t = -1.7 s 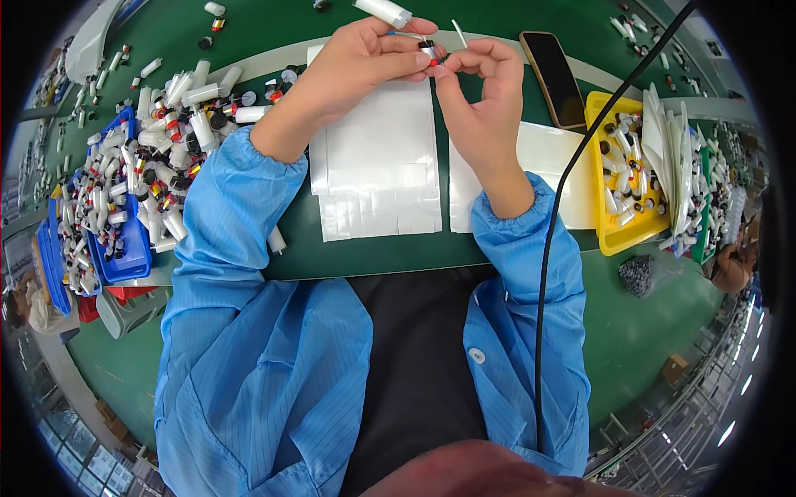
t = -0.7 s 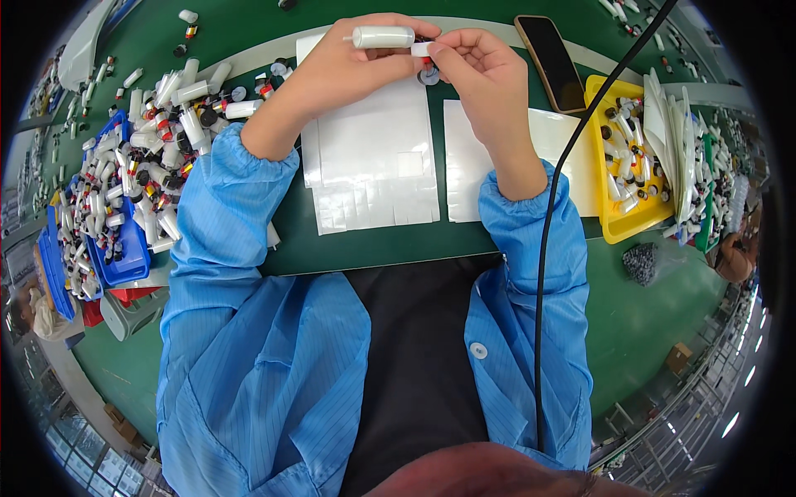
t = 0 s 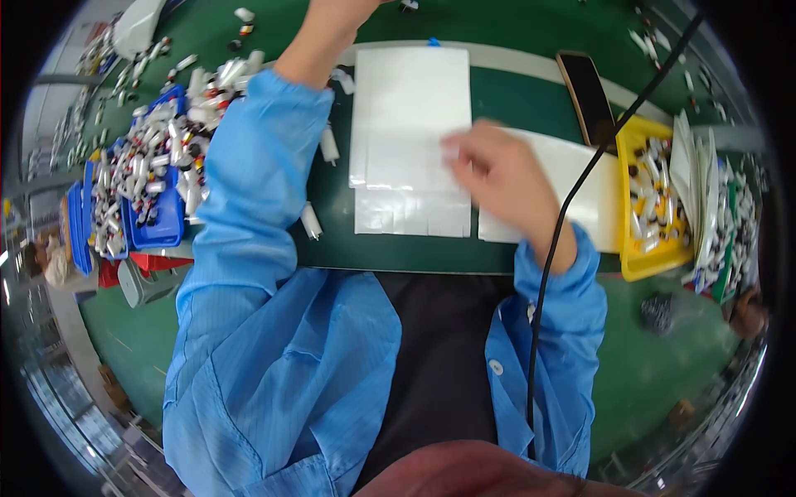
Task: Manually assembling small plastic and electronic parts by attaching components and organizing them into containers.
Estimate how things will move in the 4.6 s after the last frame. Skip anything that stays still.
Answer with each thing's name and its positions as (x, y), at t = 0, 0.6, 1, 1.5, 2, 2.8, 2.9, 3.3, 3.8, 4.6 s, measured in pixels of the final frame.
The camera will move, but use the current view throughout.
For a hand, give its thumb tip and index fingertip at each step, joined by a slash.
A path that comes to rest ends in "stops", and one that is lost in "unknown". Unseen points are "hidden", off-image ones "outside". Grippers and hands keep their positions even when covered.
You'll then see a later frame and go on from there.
white cylinder assembly with wired red and black parts: (433, 15) outside outside outside outside outside hidden hidden hidden hidden
white cylinder assembly with wired yellow, red and black parts: hidden outside outside outside outside outside outside (461, 18) (478, 30) (459, 8)
small white adhesive strip: hidden hidden hidden hidden (502, 19) outside outside (498, 7) (517, 16) (511, 23)
left hand: outside outside outside outside outside outside outside (441, 5)/(491, 6) (483, 63)/(503, 70) (475, 39)/(480, 16)
right hand: (463, 158)/(460, 141) (460, 188)/(454, 178) (460, 187)/(458, 178) (467, 211)/(465, 200) (472, 74)/(506, 44) outside outside (466, 62)/(502, 23) (494, 54)/(527, 22) (485, 63)/(511, 43)

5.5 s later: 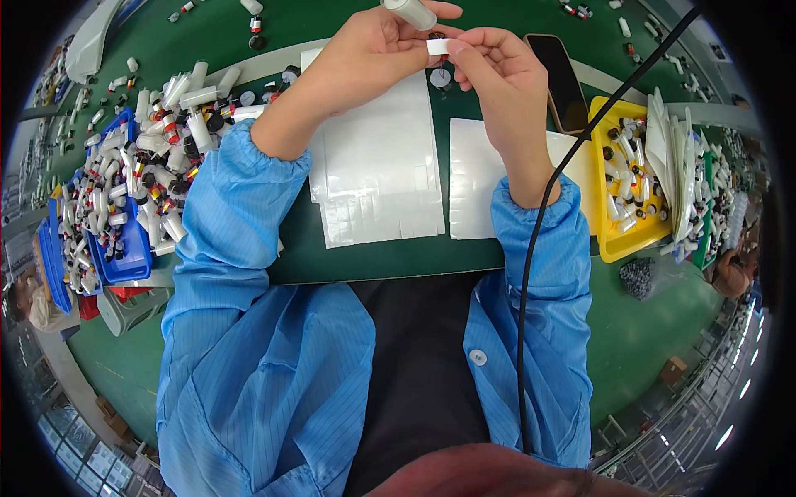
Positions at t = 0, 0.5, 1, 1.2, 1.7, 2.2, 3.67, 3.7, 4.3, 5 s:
white cylinder assembly with wired yellow, red and black parts: (412, 12) (429, 15) outside hidden hidden hidden hidden hidden hidden hidden
white cylinder assembly with wired yellow, red and black parts: hidden hidden hidden hidden hidden (395, 16) (408, 18) (408, 18) (415, 34) (372, 46)
small white adhesive strip: hidden hidden hidden hidden hidden (459, 163) (471, 61) (469, 63) (455, 64) (429, 46)
left hand: (442, 48)/(458, 16) (450, 58)/(470, 17) outside outside outside outside (444, 52)/(460, 33) (444, 54)/(461, 34) (445, 67)/(463, 42) (420, 45)/(427, 5)
right hand: (457, 46)/(455, 39) (465, 47)/(468, 35) (420, 161)/(422, 139) (427, 199)/(421, 176) (428, 191)/(432, 181) (480, 157)/(484, 156) (492, 68)/(494, 52) (491, 69)/(490, 54) (471, 64)/(469, 56) (445, 64)/(439, 72)

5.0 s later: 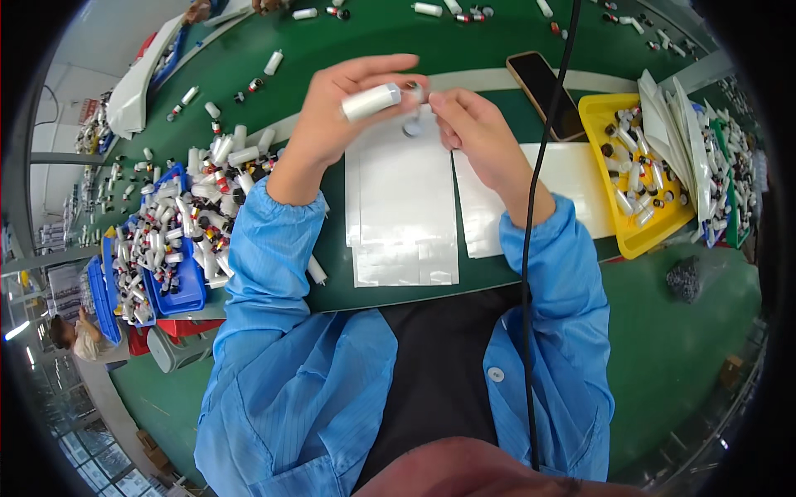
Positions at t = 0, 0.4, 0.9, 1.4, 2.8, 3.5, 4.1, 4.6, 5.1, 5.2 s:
folded glossy white backing sheet: (402, 199) (402, 199) (402, 205) (683, 140) stops
long white adhesive label sheet: (553, 186) (553, 186) (553, 186) (553, 186) (550, 209) (610, 234) (344, 243) (401, 251) (360, 221) (360, 217)
left hand: (408, 93)/(408, 57) (361, 92)/(344, 48) (363, 152)/(356, 130) (492, 218)/(528, 158) (539, 169)/(534, 157) (628, 163)/(611, 145) (46, 360)/(44, 325) (343, 220)/(348, 218) (258, 175)/(287, 126) (305, 167)/(315, 116)
right hand: (434, 104)/(433, 112) (469, 243)/(470, 205) (468, 256)/(491, 207) (730, 221)/(739, 190) (587, 249)/(600, 243) (601, 242)/(633, 211) (596, 236)/(630, 223) (457, 241)/(469, 161) (408, 176)/(390, 174) (419, 139)/(399, 134)

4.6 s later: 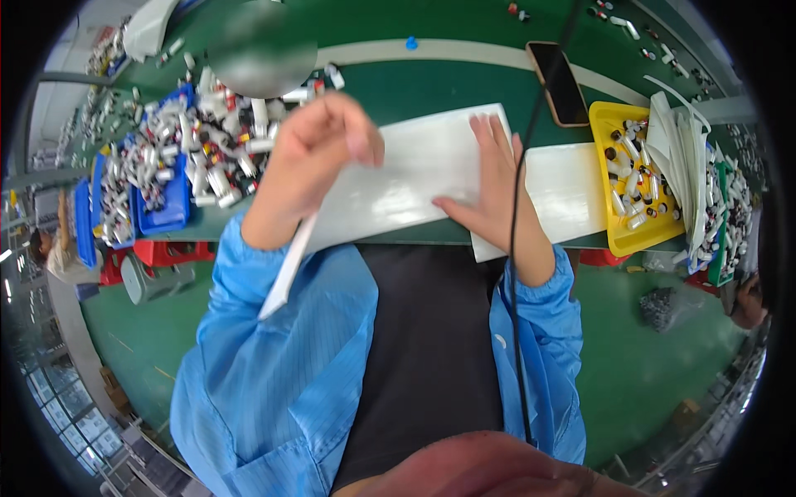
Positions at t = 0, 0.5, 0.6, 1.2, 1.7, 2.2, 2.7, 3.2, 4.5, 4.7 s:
long white adhesive label sheet: (392, 180) (356, 149) (358, 141) (423, 94) (430, 116) (424, 128) (427, 141) (426, 159) (427, 171) (427, 171)
left hand: (346, 126)/(351, 130) (281, 68)/(316, 38) (321, 79)/(340, 43) (407, 29)/(408, 16) (424, 54)/(414, 57) (422, 67)/(411, 70) (415, 76)/(410, 71) (409, 85)/(401, 75) outside outside
right hand: (446, 191)/(472, 116) (412, 116)/(395, 111) (431, 82)/(413, 73) (505, 26)/(473, 21) (465, 57)/(464, 56) (461, 61)/(457, 64) (451, 67)/(452, 72) (439, 84)/(445, 81) (452, 87)/(464, 71) (450, 87)/(460, 70)

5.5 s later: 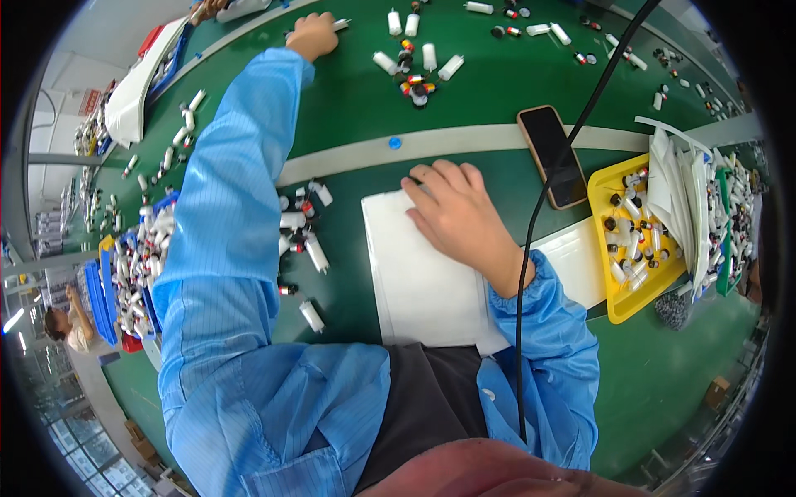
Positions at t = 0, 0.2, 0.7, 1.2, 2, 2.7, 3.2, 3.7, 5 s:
white cylinder assembly with wired red and black parts: (338, 25) (378, 10) (380, 90) (341, 127) (346, 127) (370, 116) (394, 112) (401, 128) (403, 126)
small white adhesive strip: hidden hidden hidden hidden hidden (426, 136) (442, 122) (435, 144) (435, 142)
left hand: (337, 31)/(323, 23) (385, 20)/(372, 24) (377, 113)/(385, 94) (324, 96)/(341, 106) (328, 95)/(344, 103) (356, 109)/(396, 95) (409, 145)/(420, 112) (406, 144)/(413, 119) (408, 148)/(417, 127)
right hand: (418, 217)/(413, 191) (415, 214)/(409, 192) (393, 203)/(389, 193) (389, 215)/(389, 203) (390, 234)/(383, 230) (403, 181)/(458, 124) (437, 171)/(485, 107) (445, 155)/(473, 105) (429, 170)/(469, 108)

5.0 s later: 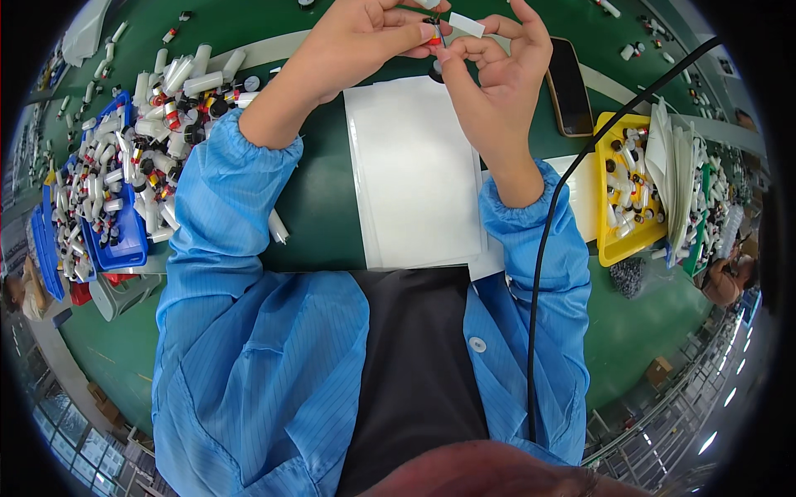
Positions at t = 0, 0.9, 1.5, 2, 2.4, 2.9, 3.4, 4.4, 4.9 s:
white cylinder assembly with wired red and black parts: (428, 4) (429, 11) (441, 36) hidden hidden hidden hidden hidden hidden
small white adhesive strip: (466, 24) (440, 42) hidden hidden hidden hidden hidden hidden hidden
small white adhesive strip: hidden (490, 14) (413, 8) (445, 35) (425, 46) (427, 46) (435, 46) (481, 10) (496, 10)
bunch of white cylinder assemblies: hidden hidden outside outside (271, 2) (251, 153) (276, 153) hidden hidden
left hand: (431, 25)/(442, 10) (434, 50)/(453, 37) (439, 70)/(466, 37) (233, 10)/outside (277, 11)/outside (230, 187)/(244, 143) outside outside/(449, 1) (437, 19)/outside
right hand: (453, 51)/(513, 2) (458, 43)/(497, 22) (465, 57)/(457, 11) (451, 47)/(453, 41) (430, 56)/(435, 53) (435, 60)/(441, 55) (439, 59)/(446, 54) (429, 58)/(487, 24) (456, 48)/(504, 18)

